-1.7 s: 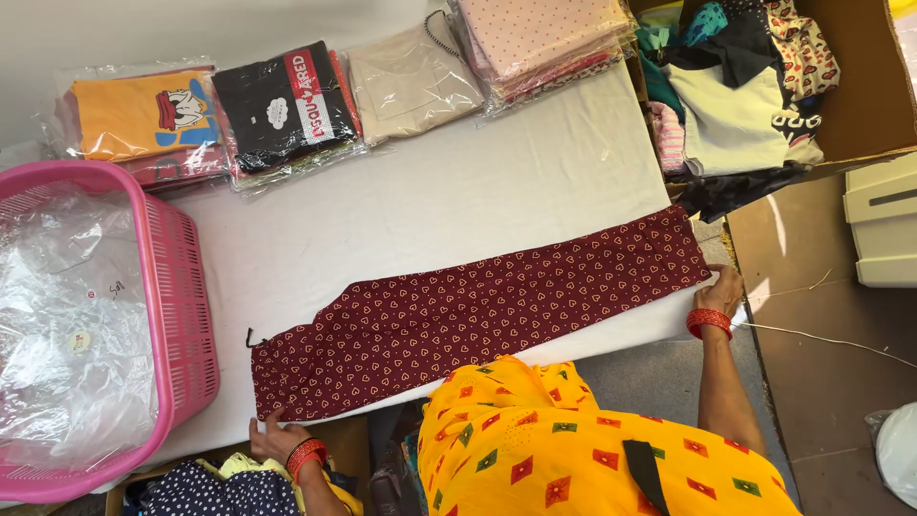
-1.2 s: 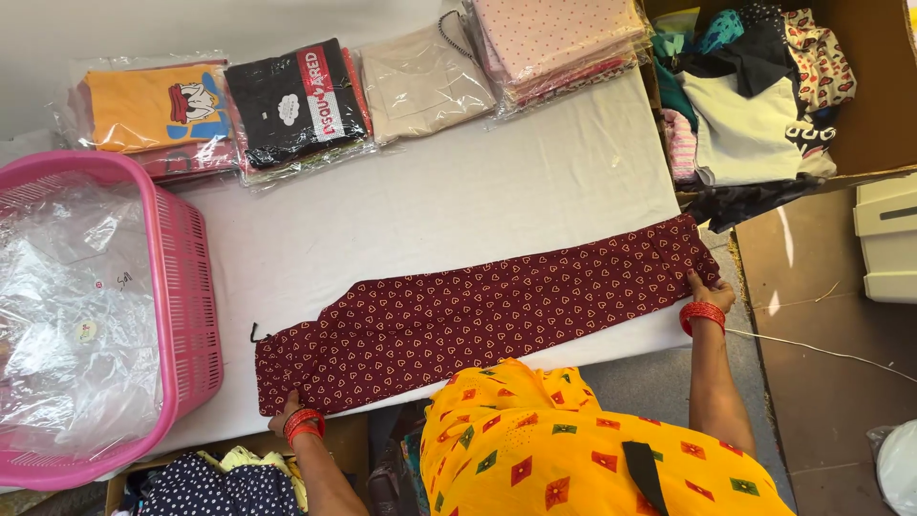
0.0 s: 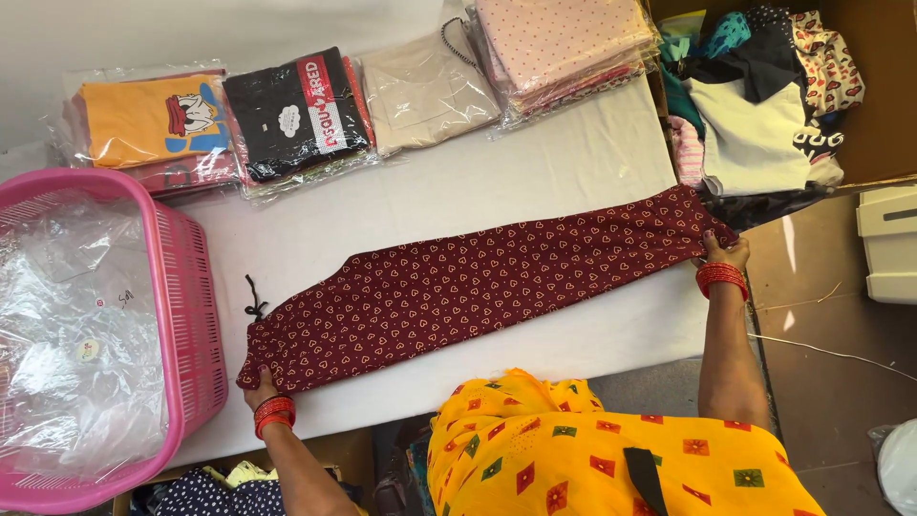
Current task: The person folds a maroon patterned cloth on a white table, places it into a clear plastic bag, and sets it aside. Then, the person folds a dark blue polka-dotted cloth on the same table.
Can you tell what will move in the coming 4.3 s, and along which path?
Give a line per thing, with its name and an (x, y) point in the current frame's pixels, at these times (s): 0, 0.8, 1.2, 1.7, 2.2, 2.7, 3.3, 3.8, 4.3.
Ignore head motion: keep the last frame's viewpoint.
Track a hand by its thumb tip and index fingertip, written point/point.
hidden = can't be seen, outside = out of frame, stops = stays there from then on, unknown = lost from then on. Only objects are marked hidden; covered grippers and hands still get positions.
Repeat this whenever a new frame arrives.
maroon heart-patterned pants: (484, 287) (493, 309) (492, 305) (491, 306) (487, 301) (472, 301) stops
left hand: (260, 366)/(255, 364) (417, 301)/(400, 278) (405, 292)/(390, 263) (360, 287)/(358, 277) (454, 317)/(439, 290) (305, 337)/(278, 327) (291, 377)/(265, 367) (369, 339)/(352, 318) (442, 300)/(438, 289)
right hand: (707, 230)/(722, 232) (566, 285)/(562, 251) (647, 208)/(657, 176) (671, 212)/(679, 201) (516, 312)/(509, 279) (673, 213)/(702, 201) (657, 228)/(685, 207) (676, 215)/(694, 231) (641, 221)/(655, 222)

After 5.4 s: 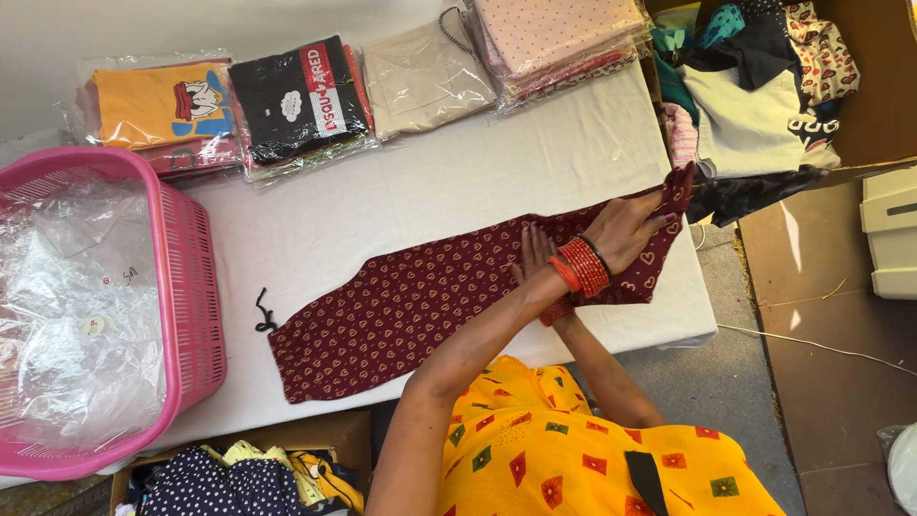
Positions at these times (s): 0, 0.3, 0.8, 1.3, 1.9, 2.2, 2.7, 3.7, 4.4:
maroon heart-patterned pants: (480, 287) (537, 259) (502, 275) (496, 271) (490, 271) (489, 275) (489, 270) (493, 281) (512, 265)
left hand: (666, 216)/(657, 212) (698, 199)/(699, 190) (451, 260)/(440, 250) (432, 283)/(424, 264) (422, 295)/(406, 268) (478, 284)/(467, 257) (431, 285)/(416, 259) (509, 274)/(480, 254) (500, 251)/(505, 235)
right hand: (508, 263)/(524, 228) (570, 251)/(587, 218) (571, 291)/(574, 273) (584, 282)/(583, 265) (560, 330)/(569, 298) (521, 305)/(519, 271) (574, 218)/(594, 188) (607, 257)/(608, 252) (571, 239)/(574, 221)

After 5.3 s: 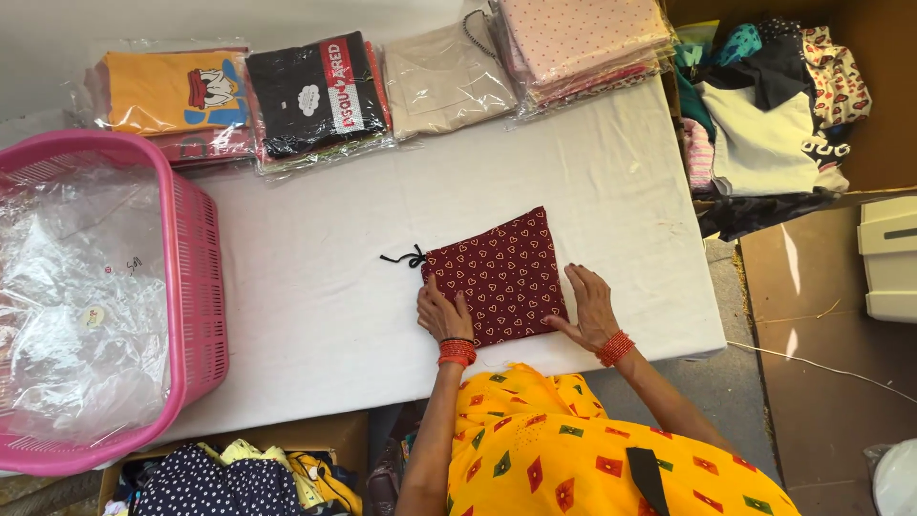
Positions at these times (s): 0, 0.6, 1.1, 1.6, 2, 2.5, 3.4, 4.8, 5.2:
maroon heart-patterned pants: (494, 278) (495, 277) (488, 277) (491, 292) (496, 289) (496, 279) (534, 250) (540, 252) (526, 262)
left hand: (460, 288)/(434, 271) (433, 285)/(433, 261) (474, 326)/(466, 287) (475, 276)/(463, 248) (450, 272)/(442, 247) (455, 292)/(447, 275) (520, 305)/(509, 297) (493, 345)/(501, 317) (521, 234)/(515, 200)
right hand: (546, 318)/(569, 268) (559, 326)/(557, 285) (524, 318)/(529, 280) (514, 251)/(528, 218) (522, 262)/(545, 227) (542, 333)/(562, 296) (592, 190)/(611, 165) (575, 326)/(578, 292) (534, 213)/(550, 178)

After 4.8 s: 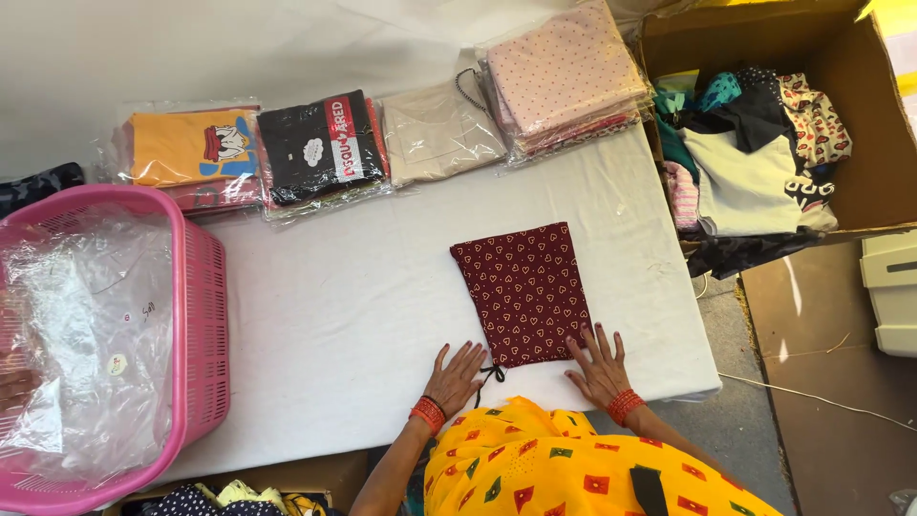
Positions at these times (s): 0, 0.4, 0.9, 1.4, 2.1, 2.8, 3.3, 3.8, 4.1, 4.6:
maroon heart-patterned pants: (524, 292) (512, 302) (510, 300) (514, 299) (506, 303) (511, 308) (509, 307) stops
clear plastic bag with round sticker: (112, 333) (112, 333) (112, 333) (112, 333) (112, 333) (98, 365) (107, 369) (122, 368) (114, 366) (174, 334)
left hand: (484, 387)/(491, 358) (506, 276)/(499, 243) (499, 286)/(486, 252) (495, 377)/(496, 350) (494, 356)/(493, 351) (196, 372)/(157, 381) (207, 379)/(194, 378) (212, 381)/(187, 368) (167, 393)/(161, 386) (258, 323)/(257, 295)
right hand: (563, 366)/(563, 331) (517, 255)/(531, 222) (524, 283)/(534, 249) (548, 375)/(550, 342) (540, 325)/(573, 306) (544, 344)/(567, 336) (545, 343)/(568, 336) (544, 344)/(567, 336) (542, 343)/(559, 339) (512, 351)/(516, 344)

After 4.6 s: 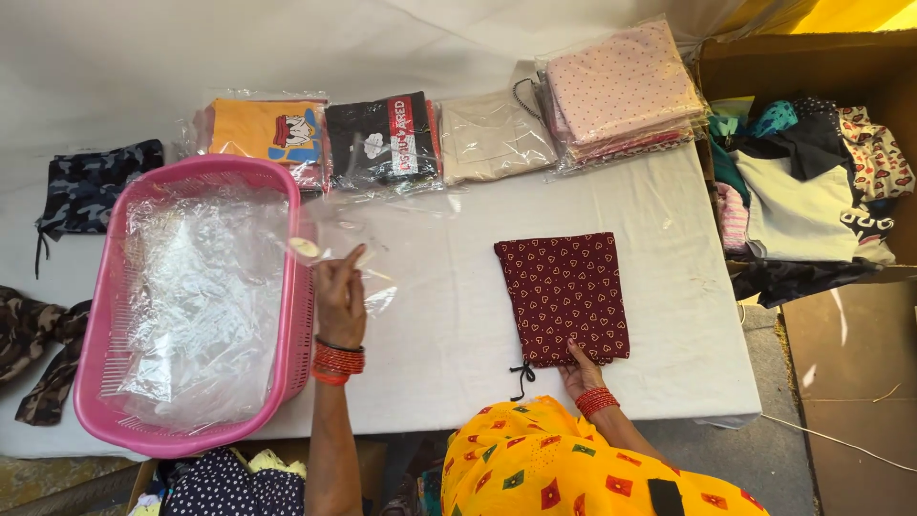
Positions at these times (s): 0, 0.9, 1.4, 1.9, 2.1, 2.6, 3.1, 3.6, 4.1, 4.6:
maroon heart-patterned pants: (565, 298) (624, 299) (627, 308) (627, 308) (627, 308) (627, 308) (621, 304) (625, 305) (622, 302) (617, 308)
clear plastic bag with round sticker: (358, 236) (447, 284) (453, 281) (435, 263) (453, 284) (453, 286) (431, 278) (433, 279) (434, 289) (434, 296)
left hand: (356, 272)/(361, 246) (472, 323)/(445, 285) (508, 307)/(504, 312) (501, 305)/(486, 275) (511, 335)/(490, 297) (484, 328)/(481, 300) (471, 328)/(475, 295) (463, 320)/(468, 308) (499, 325)/(499, 306) (453, 309)/(434, 293)
right hand: (570, 342)/(571, 338) (662, 333)/(708, 337) (516, 312)/(518, 280) (518, 304)/(515, 307) (520, 314)/(515, 322) (528, 335)/(523, 350) (666, 336)/(718, 338) (673, 334)/(686, 325) (663, 347)/(678, 325) (660, 349)/(669, 331)

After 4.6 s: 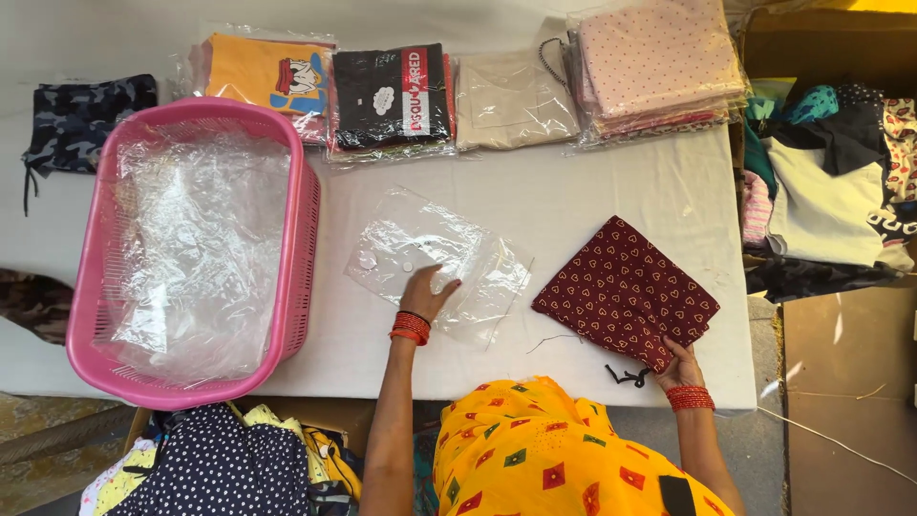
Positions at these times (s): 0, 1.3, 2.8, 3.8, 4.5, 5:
clear plastic bag with round sticker: (438, 268) (437, 265) (437, 265) (433, 259) (277, 140) (167, 269)
plain clear plastic bag: hidden (209, 253) (457, 256) (548, 236) (580, 241) (548, 245)
left hand: (457, 283)/(438, 265) (273, 292)/(254, 294) (508, 324)/(505, 319) (497, 329)/(475, 281) (284, 259)/(306, 253) (188, 362)/(212, 316)
right hand: (663, 337)/(674, 319) (676, 349)/(706, 352) (517, 311)/(553, 265) (592, 295)/(596, 283) (622, 310)/(628, 299) (593, 306)/(598, 297)

